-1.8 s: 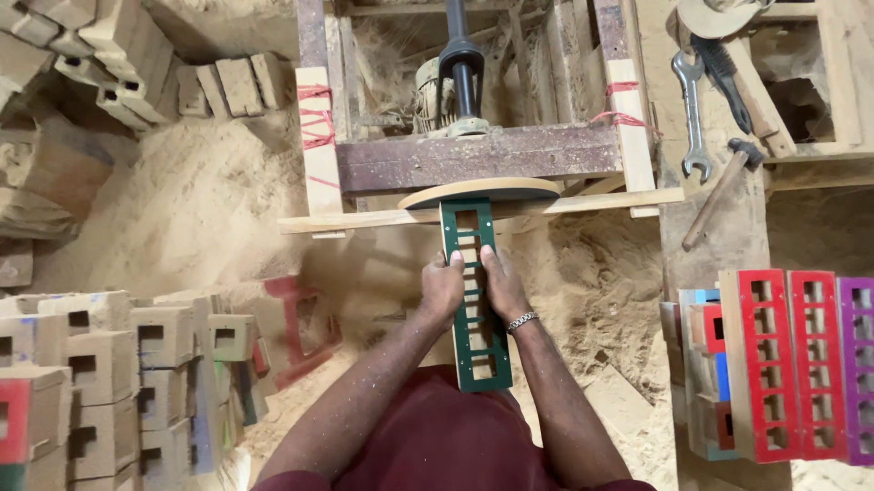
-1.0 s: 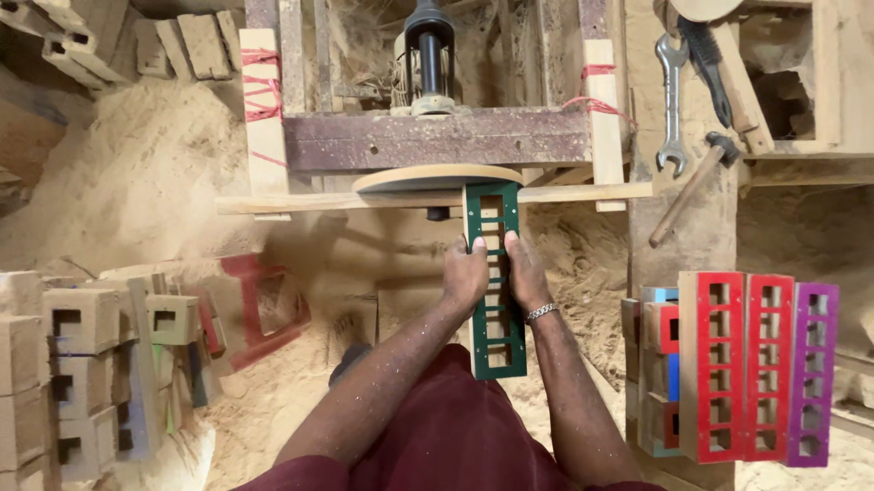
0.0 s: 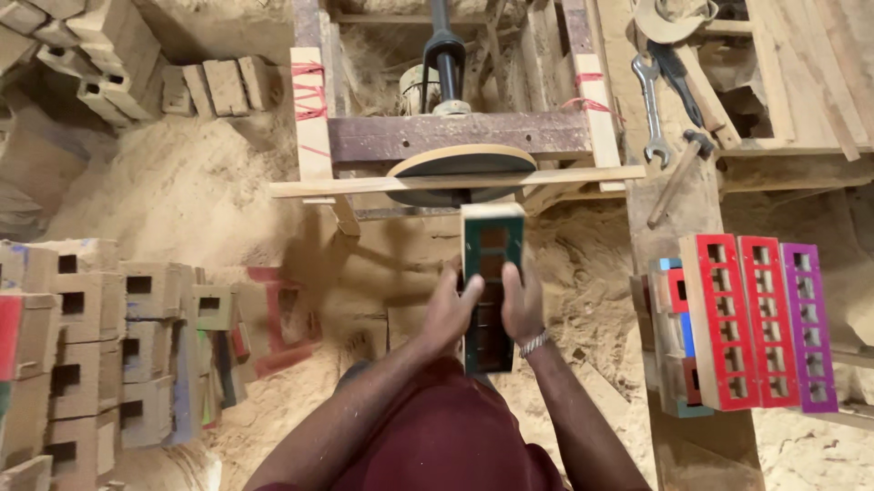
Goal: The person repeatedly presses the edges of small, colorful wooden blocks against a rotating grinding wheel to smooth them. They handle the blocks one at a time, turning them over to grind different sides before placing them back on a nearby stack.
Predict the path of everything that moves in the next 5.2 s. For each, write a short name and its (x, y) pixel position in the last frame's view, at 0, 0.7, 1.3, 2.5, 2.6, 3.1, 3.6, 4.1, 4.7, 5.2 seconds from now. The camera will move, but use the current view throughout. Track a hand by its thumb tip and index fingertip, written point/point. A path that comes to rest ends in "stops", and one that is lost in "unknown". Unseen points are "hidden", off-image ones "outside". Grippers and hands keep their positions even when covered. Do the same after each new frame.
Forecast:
green-faced wooden block with square holes: (490, 286) (464, 261) (527, 257) (396, 307) (388, 298) (368, 217) (341, 204) (354, 200) (382, 203) (415, 203)
left hand: (476, 282)/(473, 268) (449, 223)/(452, 232) (520, 223)/(516, 230) (326, 319)/(328, 279) (320, 313)/(322, 271) (321, 228)/(323, 219) (297, 217)/(303, 217) (313, 209)/(319, 209) (344, 212)/(344, 217) (378, 212)/(375, 214)
right hand: (511, 270)/(499, 257) (475, 217)/(465, 229) (543, 212)/(528, 224) (488, 353)/(500, 291) (481, 344)/(488, 288) (461, 211)/(447, 228) (429, 194)/(414, 218) (444, 191)/(430, 211) (473, 192)/(461, 201) (506, 192)/(489, 208)

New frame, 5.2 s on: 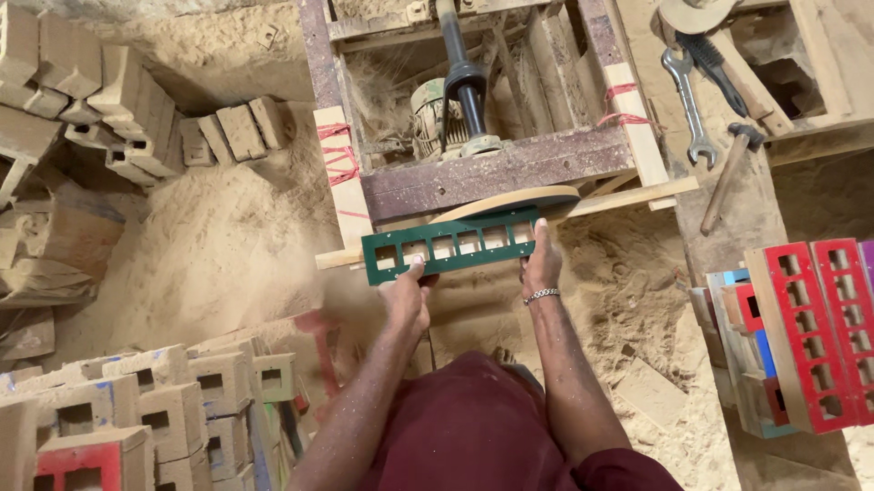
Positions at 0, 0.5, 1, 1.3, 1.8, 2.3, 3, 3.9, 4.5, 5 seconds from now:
green-faced wooden block with square holes: (452, 244) (479, 240) (508, 233) (528, 229) (561, 221) (599, 307) (515, 363) (416, 244) (502, 229) (575, 220)
left hand: (417, 261)/(412, 260) (447, 257)/(435, 258) (480, 248)/(461, 245) (499, 243)/(476, 249) (533, 240)/(491, 263) (540, 334)/(523, 305) (448, 387)/(433, 340) (377, 262)/(381, 259) (472, 250)/(463, 245) (530, 241)/(526, 238)
right hand: (544, 221)/(527, 237) (573, 216)/(552, 229) (600, 208)/(582, 228) (619, 203)/(596, 215) (652, 194)/(631, 208) (732, 324)/(682, 281) (649, 397)/(613, 323) (508, 221)/(493, 243) (595, 204)/(575, 213) (675, 199)/(645, 221)

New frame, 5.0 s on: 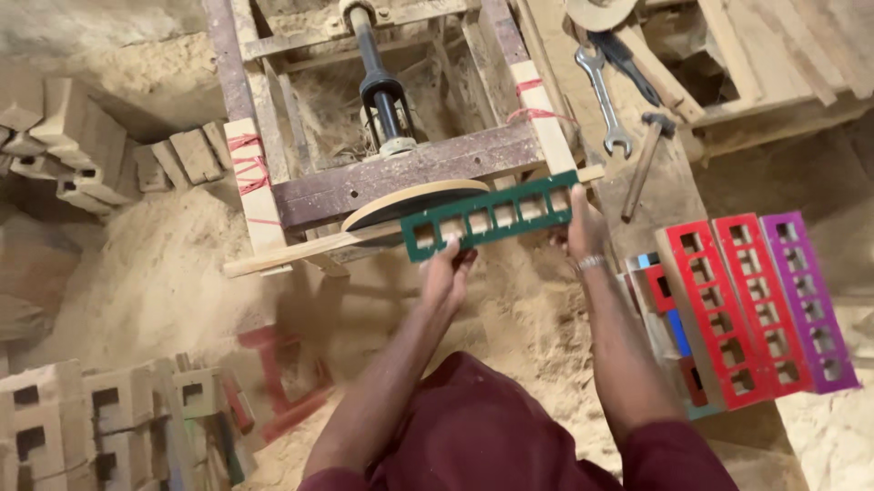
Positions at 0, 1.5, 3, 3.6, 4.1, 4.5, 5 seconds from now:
green-faced wooden block with square holes: (492, 215) (421, 299) (510, 314) (436, 322) (390, 287) (376, 234) (405, 218)
left hand: (453, 241)/(453, 238) (398, 261)/(411, 267) (478, 340)/(463, 321) (400, 339)/(415, 332) (344, 311)/(365, 300) (343, 245)/(357, 242) (377, 231)/(385, 237)
right hand: (578, 186)/(558, 211) (422, 244)/(413, 262) (525, 328)/(536, 307) (420, 357)/(432, 328) (486, 271)/(467, 262) (459, 212)/(445, 218) (487, 194)/(475, 205)

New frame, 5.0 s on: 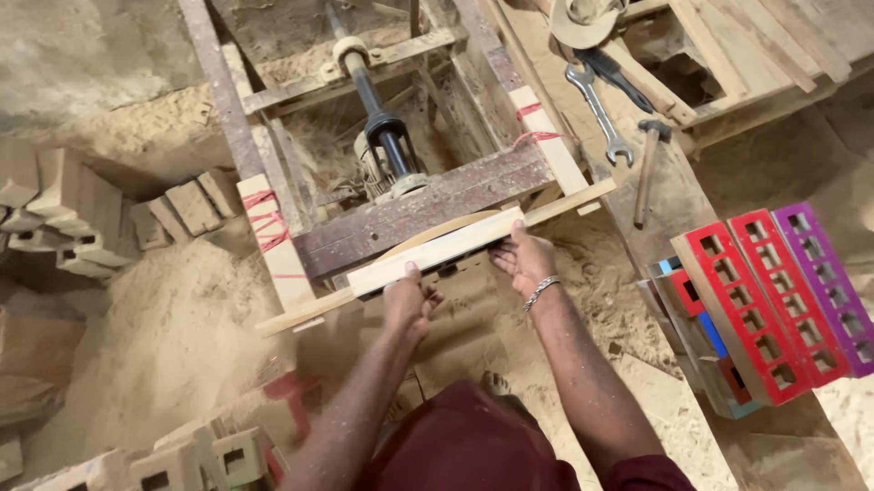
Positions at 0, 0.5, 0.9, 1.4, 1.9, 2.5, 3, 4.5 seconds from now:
green-faced wooden block with square holes: (436, 252) (509, 223) (545, 242) (761, 261) (762, 256) hidden hidden (782, 266)
green-faced wooden block with square holes: hidden hidden hidden hidden hidden outside outside (394, 317)
left hand: (409, 268)/(416, 272) (486, 232)/(493, 242) (489, 265)/(500, 274) (486, 380)/(484, 376) (396, 402)/(383, 422) outside outside (342, 332)/(345, 338)
right hand: (516, 222)/(502, 234) (582, 196)/(564, 208) (646, 237)/(610, 230) (704, 284)/(715, 289) (709, 305)/(707, 284) (460, 387)/(448, 360) (463, 372)/(457, 351) (486, 305)/(467, 314)

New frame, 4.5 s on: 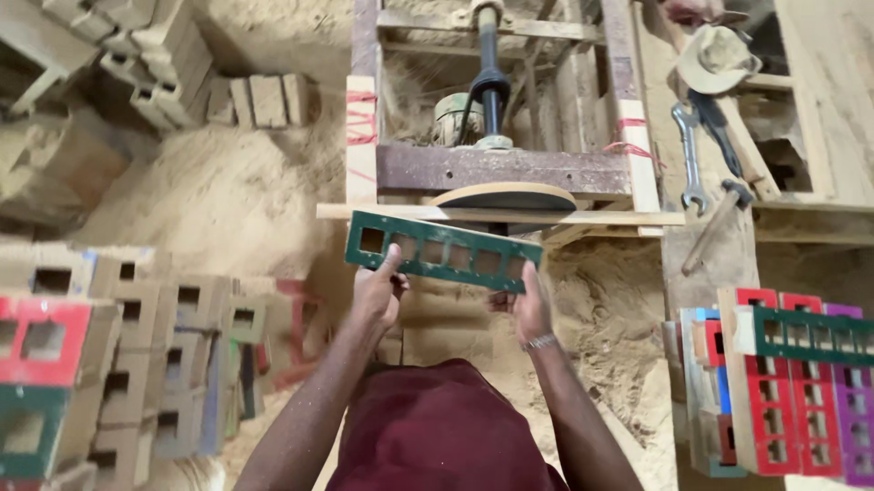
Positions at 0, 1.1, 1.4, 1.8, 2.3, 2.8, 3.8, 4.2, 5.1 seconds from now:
green-faced wooden block with square holes: (444, 251) (419, 223) (455, 226) (489, 226) (529, 223) (564, 225) (472, 250) (432, 220) (492, 216)
left hand: (394, 248)/(393, 255) (382, 231)/(384, 239) (417, 234)/(419, 243) (453, 232)/(453, 240) (494, 228)/(494, 239) (534, 229)/(522, 244) (424, 254)/(426, 262) (396, 229)/(398, 236) (458, 230)/(463, 232)
right hand: (533, 268)/(509, 272) (511, 218)/(494, 232) (547, 221)/(528, 240) (581, 221)/(560, 234) (618, 218)/(599, 238) (652, 221)/(628, 241) (569, 258)/(542, 266) (520, 213)/(504, 233) (588, 213)/(565, 234)

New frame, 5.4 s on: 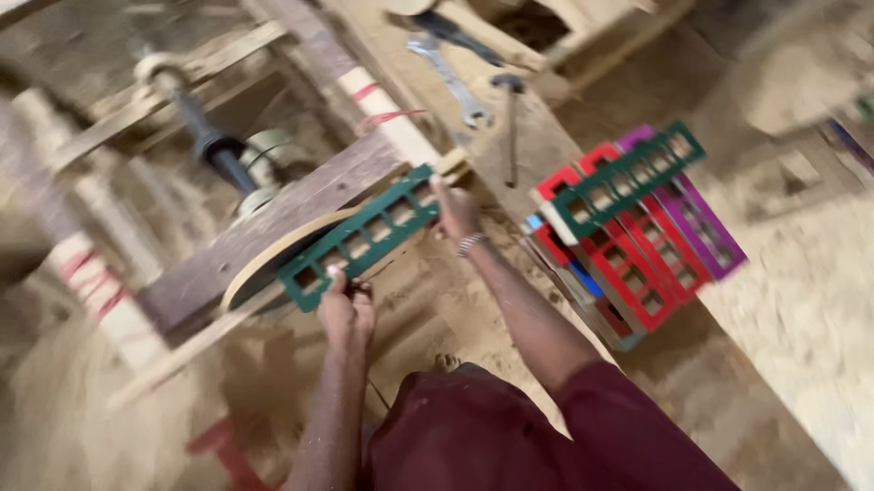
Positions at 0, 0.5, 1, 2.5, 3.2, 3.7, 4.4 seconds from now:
green-faced wooden block with square holes: (362, 236) (397, 335) (372, 355) (389, 317) (413, 292) (438, 315) (379, 397)
left hand: (339, 278)/(343, 277) (401, 374)/(356, 328) (328, 326)/(349, 320) (348, 291)/(361, 298) (378, 268)/(388, 275) (425, 346)/(416, 304) (373, 442)/(358, 387)
right hand: (436, 181)/(439, 215) (399, 372)/(396, 323) (355, 308)/(353, 320) (372, 268)/(376, 286) (399, 245)/(402, 262) (450, 327)/(432, 294) (391, 419)/(380, 375)

